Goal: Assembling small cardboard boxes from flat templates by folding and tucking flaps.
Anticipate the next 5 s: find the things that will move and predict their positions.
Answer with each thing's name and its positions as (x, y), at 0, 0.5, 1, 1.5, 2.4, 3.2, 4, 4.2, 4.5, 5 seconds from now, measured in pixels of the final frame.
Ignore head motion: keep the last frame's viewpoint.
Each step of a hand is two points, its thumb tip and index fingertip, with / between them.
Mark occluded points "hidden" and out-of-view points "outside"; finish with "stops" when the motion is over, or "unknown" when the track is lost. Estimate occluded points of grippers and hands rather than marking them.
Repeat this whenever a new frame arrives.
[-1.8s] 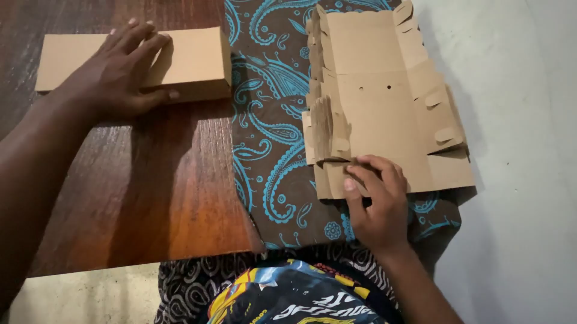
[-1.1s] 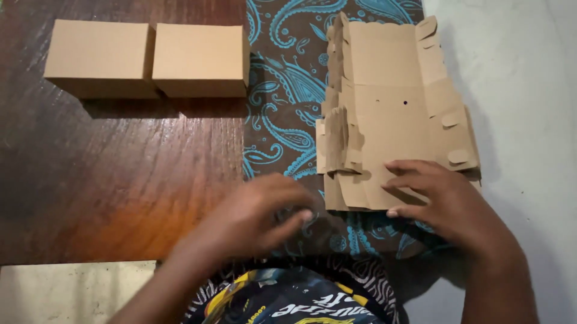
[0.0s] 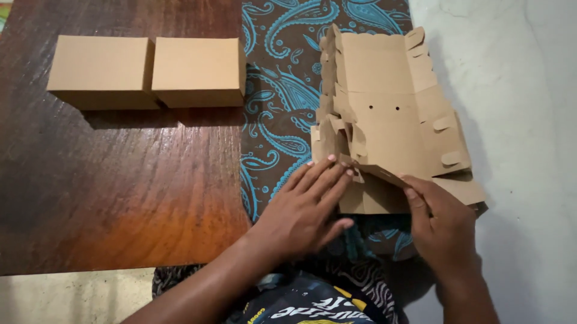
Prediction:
brown cardboard box template with scalloped edge: (394, 112) (395, 115) (387, 116) (393, 113) (391, 115) (393, 113) (445, 110) (467, 101) (509, 93) (457, 105)
left hand: (353, 221)/(352, 172) (364, 208)/(356, 156) (360, 217)/(361, 164) (354, 181)/(355, 168) (349, 191)/(359, 168) (343, 191)/(351, 166) (341, 199)/(344, 170) (354, 195)/(347, 160) (352, 195)/(350, 154) (343, 203)/(344, 154)
right hand: (410, 191)/(403, 177) (420, 194)/(419, 183) (434, 192)/(434, 186) (389, 197)/(377, 173) (364, 178)/(370, 158) (355, 171)/(360, 153) (451, 156)/(481, 156) (505, 151)/(519, 152) outside (493, 118)/(503, 117)

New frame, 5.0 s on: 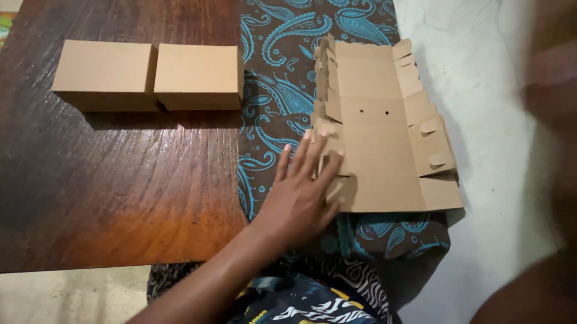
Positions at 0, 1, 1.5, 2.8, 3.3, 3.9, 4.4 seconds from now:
brown cardboard box template with scalloped edge: (438, 109) (328, 134) (325, 134) (324, 139) (323, 141) (311, 153) (309, 155)
left hand: (337, 200)/(337, 154) (286, 218)/(290, 188) (281, 214)/(293, 205) (277, 218)/(289, 215) (277, 216)/(289, 208) (273, 217)/(283, 198) (278, 215)/(281, 197)
right hand: (469, 111)/(478, 111) (302, 224)/(294, 188) (398, 226)/(425, 200) (352, 239)/(351, 234) (345, 231)/(334, 212) (333, 228)/(337, 206) (340, 241)/(320, 213)

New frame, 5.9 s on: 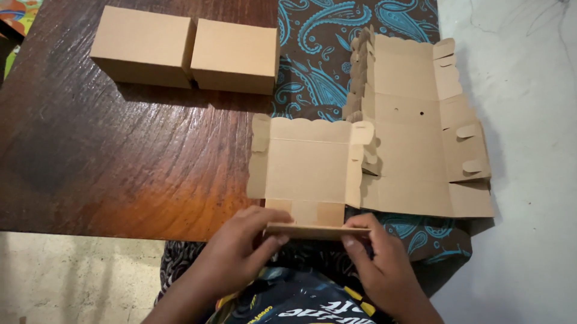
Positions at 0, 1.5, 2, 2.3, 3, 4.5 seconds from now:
brown cardboard box template with scalloped edge: (308, 180) (301, 188) stops
left hand: (283, 238)/(290, 225) (273, 193)/(271, 169) (269, 201)/(269, 180) (267, 207)/(265, 181) (272, 203)/(275, 152) (271, 203)/(272, 154)
right hand: (346, 236)/(344, 234) (331, 197)/(337, 184) (323, 205)/(328, 182) (321, 207)/(333, 186) (326, 177)/(333, 150) (333, 168)/(340, 133)

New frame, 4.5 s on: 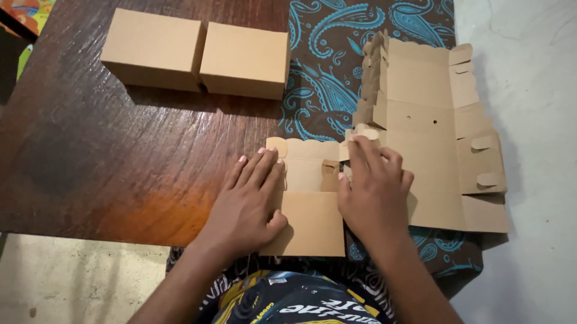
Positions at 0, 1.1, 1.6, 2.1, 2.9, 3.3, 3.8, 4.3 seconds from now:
brown cardboard box template with scalloped edge: (308, 200) (308, 201) (308, 212) (309, 211) (310, 213) (305, 222) (299, 197) (304, 190)
left hand: (280, 213)/(281, 163) (279, 213)/(283, 163) (279, 214)/(282, 170) (288, 209)/(284, 187) (290, 237)/(285, 235) (295, 269)/(294, 261) (287, 239)/(286, 237) (282, 226)/(285, 191)
right hand: (344, 179)/(351, 143) (331, 160)/(326, 136) (334, 172)/(331, 173) (330, 181)/(333, 183) (329, 184)/(328, 178) (331, 204)/(326, 197) (311, 211)/(307, 211) (296, 229)/(296, 198)

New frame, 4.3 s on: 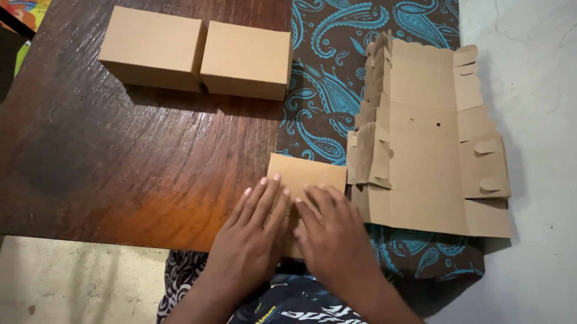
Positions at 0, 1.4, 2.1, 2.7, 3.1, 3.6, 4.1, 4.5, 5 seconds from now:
brown cardboard box template with scalloped edge: (305, 193) (309, 196) (308, 204) (302, 191) (293, 192) (291, 187) (301, 188) stops
left hand: (282, 229)/(285, 194) (296, 215)/(296, 201) (293, 172)/(306, 167) (288, 147)/(299, 152) (288, 154)/(298, 146) (288, 154)/(291, 133) (275, 215)/(269, 185) (277, 213)/(268, 222) (280, 215)/(261, 202)
right hand: (296, 233)/(296, 201) (303, 248)/(297, 223) (309, 269)/(294, 234) (316, 229)/(306, 216) (310, 191)/(289, 164) (287, 189)/(292, 172) (296, 189)/(310, 185) (299, 184)/(314, 184) (295, 183)/(302, 174)

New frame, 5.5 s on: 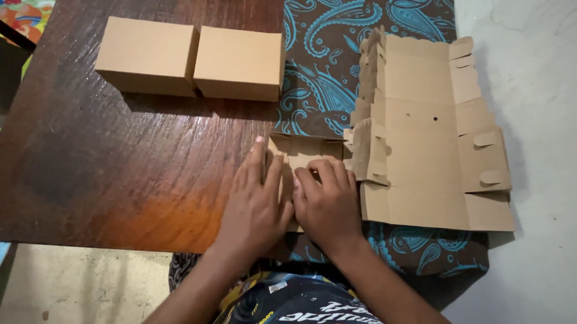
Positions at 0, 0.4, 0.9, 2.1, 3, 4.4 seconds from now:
left hand: (291, 199)/(282, 158) (292, 196)/(284, 135) (295, 192)/(283, 136) (299, 186)/(287, 159) (298, 186)/(292, 169) (300, 185)/(289, 169)
right hand: (298, 178)/(296, 172) (301, 183)/(296, 168) (305, 190)/(298, 174) (332, 163)/(324, 161) (330, 158)/(313, 144) (343, 159)/(332, 145)

